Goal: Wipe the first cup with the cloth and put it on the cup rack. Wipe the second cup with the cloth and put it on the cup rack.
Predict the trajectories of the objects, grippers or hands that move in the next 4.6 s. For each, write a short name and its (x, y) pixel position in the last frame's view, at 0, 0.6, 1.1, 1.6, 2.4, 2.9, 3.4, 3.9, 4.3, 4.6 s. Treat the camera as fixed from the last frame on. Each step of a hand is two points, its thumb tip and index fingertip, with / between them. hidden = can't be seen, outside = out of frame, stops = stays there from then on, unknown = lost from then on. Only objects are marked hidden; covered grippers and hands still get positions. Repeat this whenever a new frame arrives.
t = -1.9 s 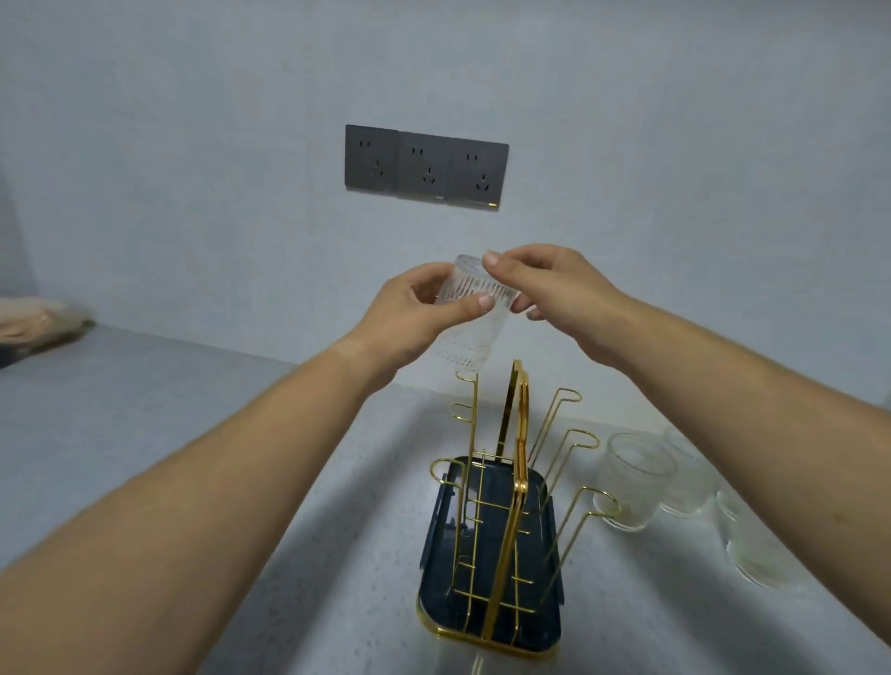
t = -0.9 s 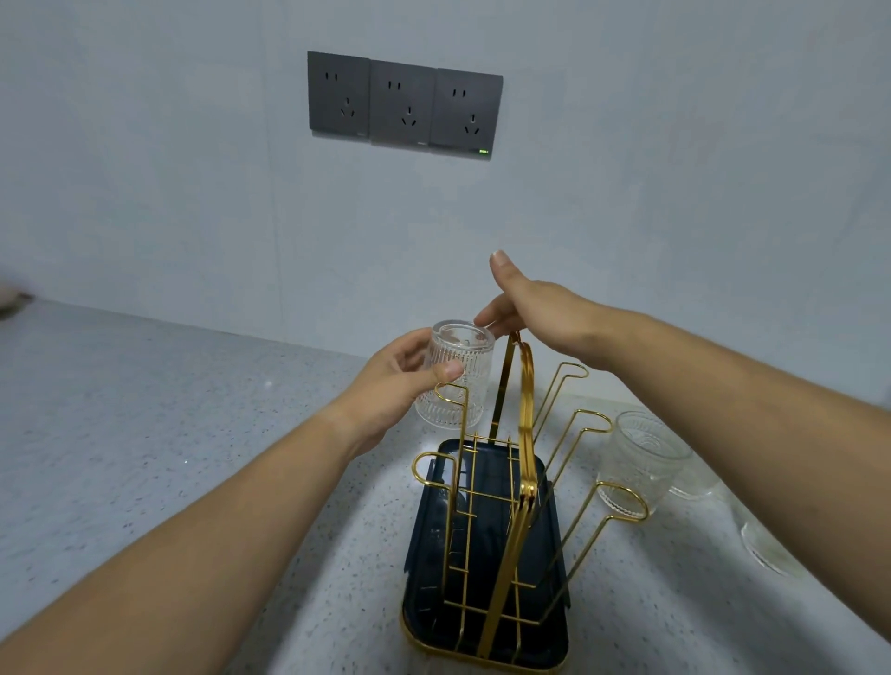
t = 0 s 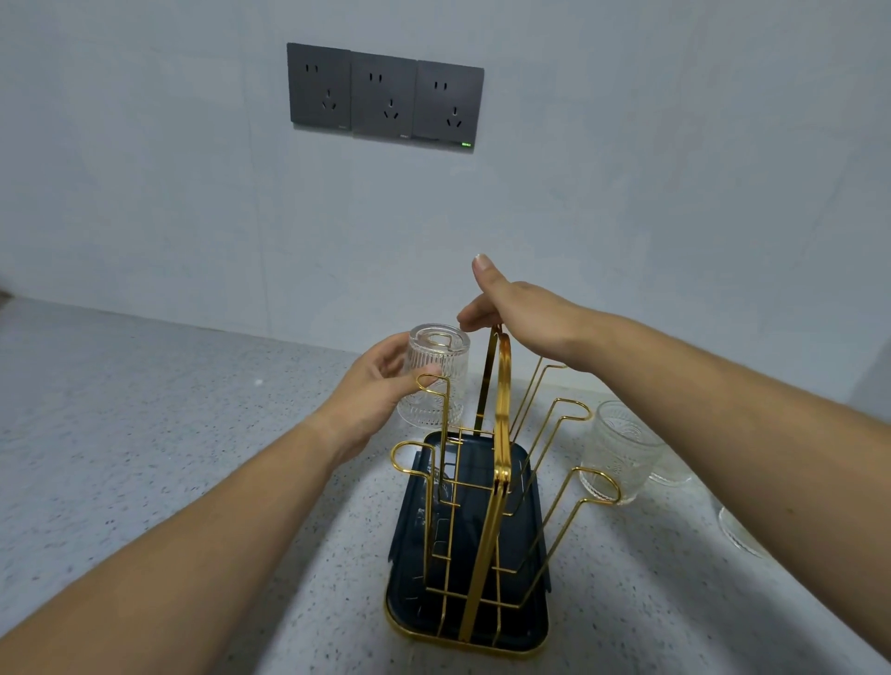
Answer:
clear ribbed glass cup: (742, 532) (742, 532) (742, 532) (742, 532) (795, 510) (718, 674) outside outside outside outside
left hand: (443, 370)/(436, 334) (423, 324)/(395, 307) (774, 340)/(750, 299) (813, 572)/(716, 490) (885, 555)/(808, 488) outside/(741, 643) outside outside outside outside
right hand: (480, 256)/(459, 319) (559, 240)/(514, 296) (889, 464)/(846, 477) (882, 550)/(868, 509) outside outside outside outside outside outside

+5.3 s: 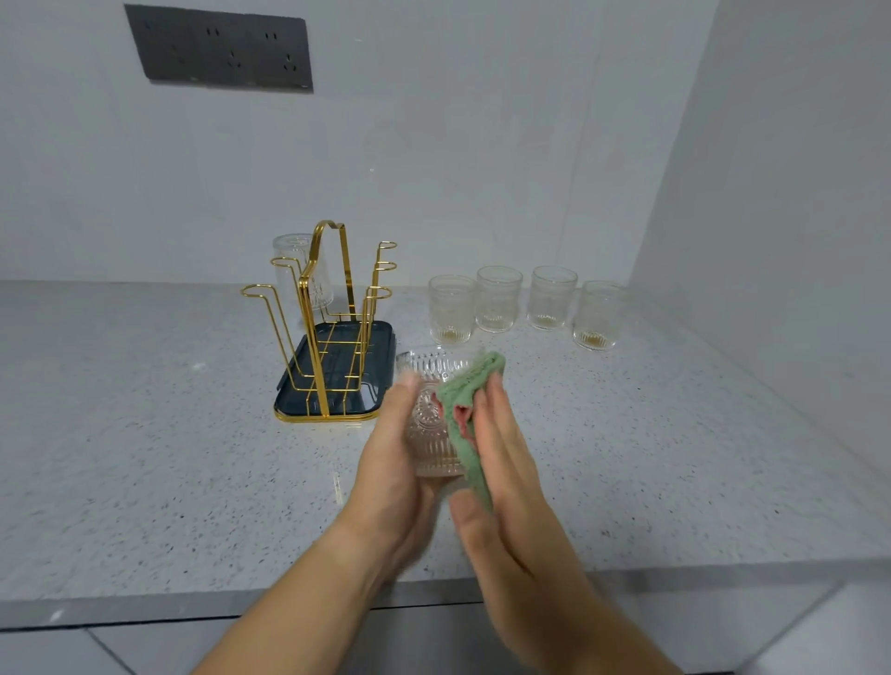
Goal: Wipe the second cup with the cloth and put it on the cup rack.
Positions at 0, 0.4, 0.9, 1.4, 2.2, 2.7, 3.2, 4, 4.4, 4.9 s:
clear ribbed glass cup: (439, 412) (449, 399) (449, 405) (454, 395) (486, 423) (482, 415) (462, 414) (460, 397) (458, 382) (477, 403)
green and pink cloth: (469, 415) (480, 403) (484, 419) (493, 411) (521, 361) (521, 361) (503, 404) (504, 376) (500, 416) (527, 404)
left hand: (419, 371)/(469, 375) (444, 363)/(498, 372) (433, 367)/(481, 376) (466, 358)/(462, 379) (462, 389)/(501, 387) (481, 389)/(488, 398) (497, 408)/(472, 386) (514, 386)/(506, 367) (474, 379)/(473, 363) (485, 401)/(476, 375)
right hand: (452, 478)/(481, 382) (478, 485)/(479, 385) (482, 493)/(498, 389) (481, 484)/(503, 387) (535, 386)/(531, 330) (530, 391)/(528, 330) (495, 437)/(511, 359) (535, 375)/(509, 323) (530, 437)/(514, 358) (536, 416)/(526, 340)

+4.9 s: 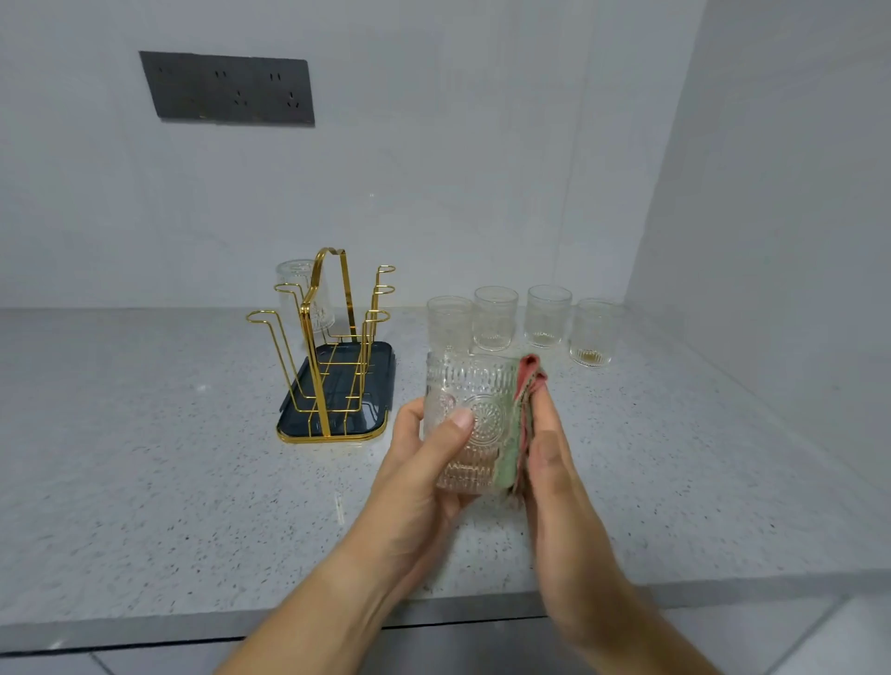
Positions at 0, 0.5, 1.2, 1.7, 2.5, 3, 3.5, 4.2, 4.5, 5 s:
clear ribbed glass cup: (471, 422) (478, 440) (506, 467) (490, 444) (485, 447) (504, 445) (491, 453) stops
green and pink cloth: (519, 422) (505, 417) (511, 490) (492, 469) (493, 467) (489, 466) (493, 478) (466, 482) (486, 480) (477, 476)
left hand: (477, 420)/(471, 395) (479, 430)/(488, 401) (478, 440)/(487, 456) (467, 396)/(484, 427) (468, 401)/(465, 419) (468, 402)/(522, 469) (442, 399)/(467, 462) (462, 394)/(487, 457) (465, 397)/(521, 472) (469, 398)/(496, 464)
right hand: (522, 434)/(515, 360) (557, 388)/(473, 374) (535, 586)/(466, 520) (474, 486)/(453, 496) (487, 423)/(455, 489) (502, 458)/(489, 502) (463, 532)/(433, 514) (456, 476)/(446, 538) (479, 500)/(457, 497) (474, 489)/(461, 499)

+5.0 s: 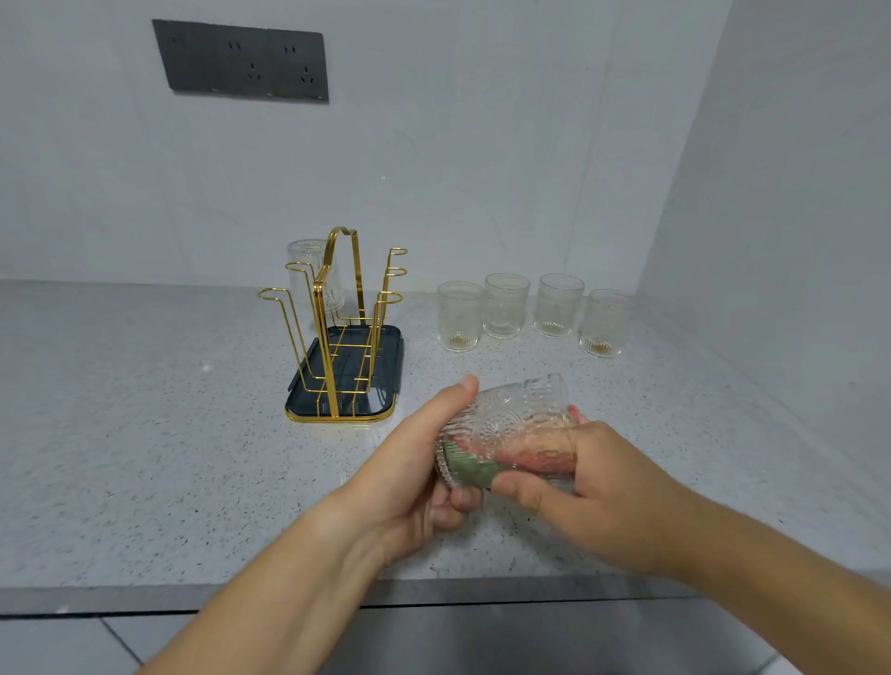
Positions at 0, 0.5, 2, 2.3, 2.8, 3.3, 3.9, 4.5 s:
clear ribbed glass cup: (505, 433) (519, 434) (491, 455) (479, 415) (457, 411) (471, 428) (495, 446) (488, 446)
green and pink cloth: (490, 459) (514, 450) (531, 450) (572, 359) (520, 393) (533, 442) (554, 451) (542, 444)
left hand: (484, 381)/(510, 447) (507, 387)/(521, 422) (488, 400)/(532, 437) (459, 380)/(503, 405) (458, 383)/(478, 384) (500, 426)/(490, 385) (494, 399)/(522, 417) (470, 400)/(532, 431)
right hand: (486, 472)/(473, 481) (524, 426)/(492, 476) (508, 465)/(531, 482) (582, 336)/(562, 332) (548, 382)/(507, 352) (525, 397)/(506, 405) (550, 419)/(527, 437) (545, 414)/(523, 430)

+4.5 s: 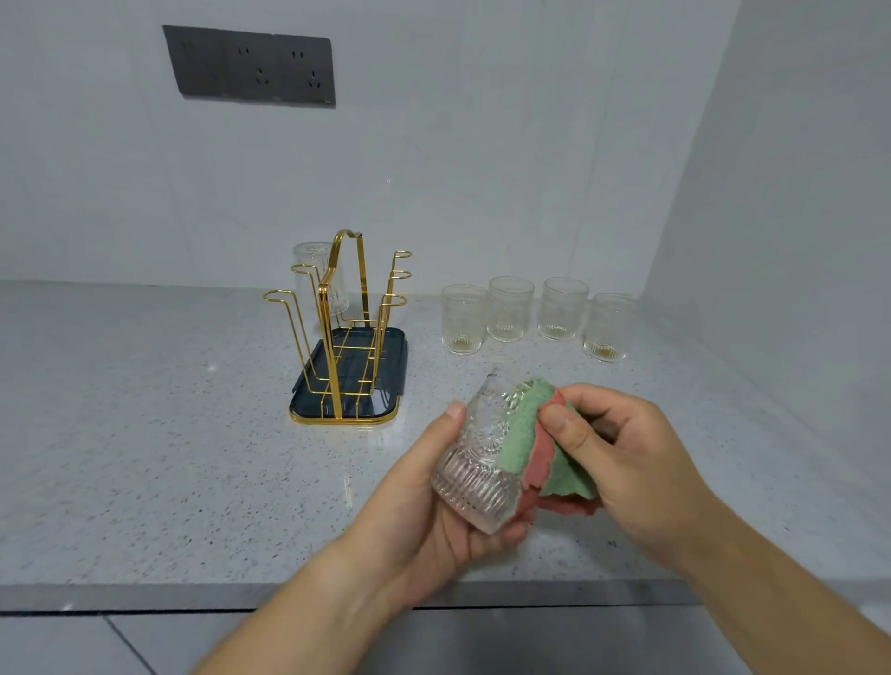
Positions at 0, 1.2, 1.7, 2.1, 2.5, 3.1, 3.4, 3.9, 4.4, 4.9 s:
clear ribbed glass cup: (491, 450) (491, 409) (495, 417) (490, 436) (485, 412) (439, 371) (432, 373) (439, 376) (481, 399) (458, 378)
green and pink cloth: (546, 448) (558, 439) (560, 445) (556, 446) (571, 393) (504, 417) (485, 454) (491, 466) (527, 366) (503, 473)
left hand: (474, 403)/(535, 435) (526, 425)/(482, 370) (516, 469)/(501, 383) (494, 429)/(514, 427) (485, 406)/(510, 396) (475, 369)/(465, 352) (481, 382)/(467, 357) (483, 381)/(461, 358) (521, 411)/(505, 370) (499, 392)/(479, 362)
right hand: (549, 418)/(526, 434) (555, 386)/(537, 431) (550, 385)/(533, 426) (546, 403)/(538, 441) (593, 346)/(564, 373) (538, 384)/(486, 385) (533, 407)/(468, 384) (529, 424)/(454, 462) (587, 360)/(496, 353) (575, 402)/(470, 411)

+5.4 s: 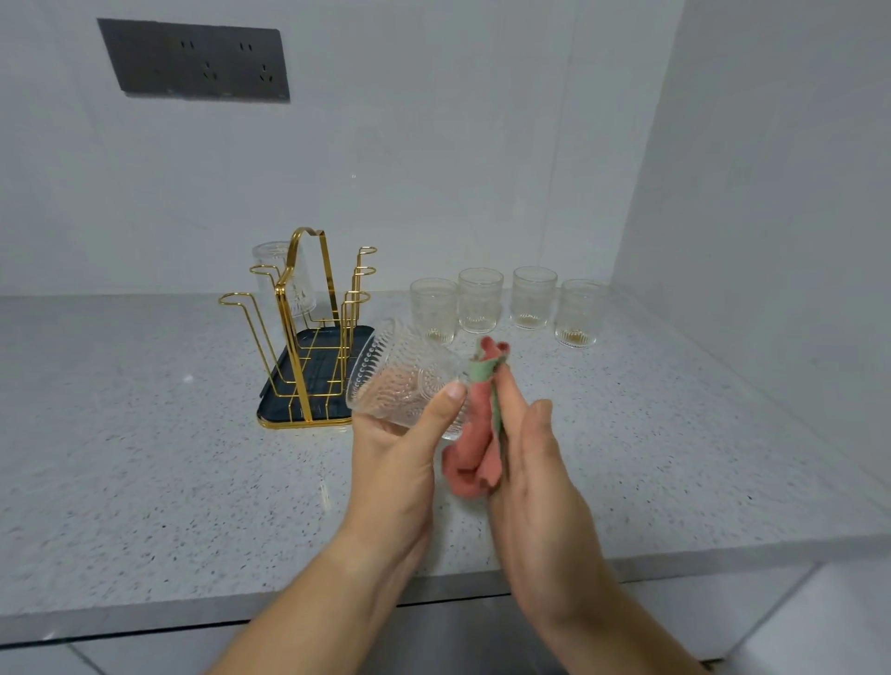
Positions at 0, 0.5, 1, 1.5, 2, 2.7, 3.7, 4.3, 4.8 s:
clear ribbed glass cup: (411, 381) (448, 396) (444, 399) (448, 400) (410, 247) (396, 189) (365, 250) (367, 272) (369, 273)
green and pink cloth: (477, 420) (512, 418) (548, 444) (536, 473) (536, 473) hidden hidden hidden hidden
left hand: (465, 393)/(445, 360) (486, 410)/(484, 379) (489, 422)/(440, 376) (495, 437)/(449, 374) (443, 282)/(399, 232) (395, 176)/(387, 164) (341, 164)/(355, 231) (351, 183)/(357, 248) (354, 186)/(358, 241)
right hand: (526, 405)/(479, 355) (544, 362)/(472, 379) (543, 433)/(533, 457) (508, 396)/(496, 387) (458, 250)/(398, 259) (403, 153)/(414, 152) (347, 237)/(375, 201) (349, 263)/(376, 224) (354, 264)/(378, 231)

